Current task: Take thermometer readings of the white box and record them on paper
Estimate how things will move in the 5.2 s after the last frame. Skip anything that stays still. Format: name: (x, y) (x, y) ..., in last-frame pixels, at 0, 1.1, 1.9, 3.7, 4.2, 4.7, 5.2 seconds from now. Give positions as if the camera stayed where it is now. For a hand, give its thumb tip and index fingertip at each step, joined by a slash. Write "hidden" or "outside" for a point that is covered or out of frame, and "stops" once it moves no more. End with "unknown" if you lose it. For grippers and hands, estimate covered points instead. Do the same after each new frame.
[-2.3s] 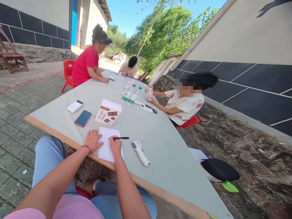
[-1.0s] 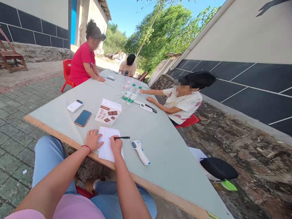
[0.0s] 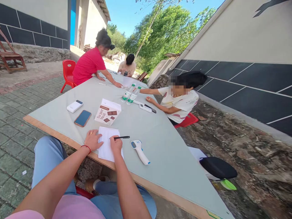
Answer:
white infrared thermometer: (140, 151) (136, 148) (108, 141) (110, 140) (127, 131) (136, 147) (139, 150)
white Super Meal box: (108, 113) (110, 112) (105, 123) (105, 123) (105, 123) (105, 121) (111, 114)
left hand: (103, 142)/(102, 136) (106, 116)/(100, 109) (99, 126)/(98, 121) (100, 128)/(97, 121) (100, 128)/(97, 120) (99, 125)/(93, 119) (102, 119)/(99, 112)
right hand: (113, 137)/(111, 139) (131, 147)/(134, 148) (103, 139)/(102, 142) (105, 138)/(104, 140) (116, 133)/(112, 132) (132, 148)/(137, 145) (122, 144)/(122, 140)

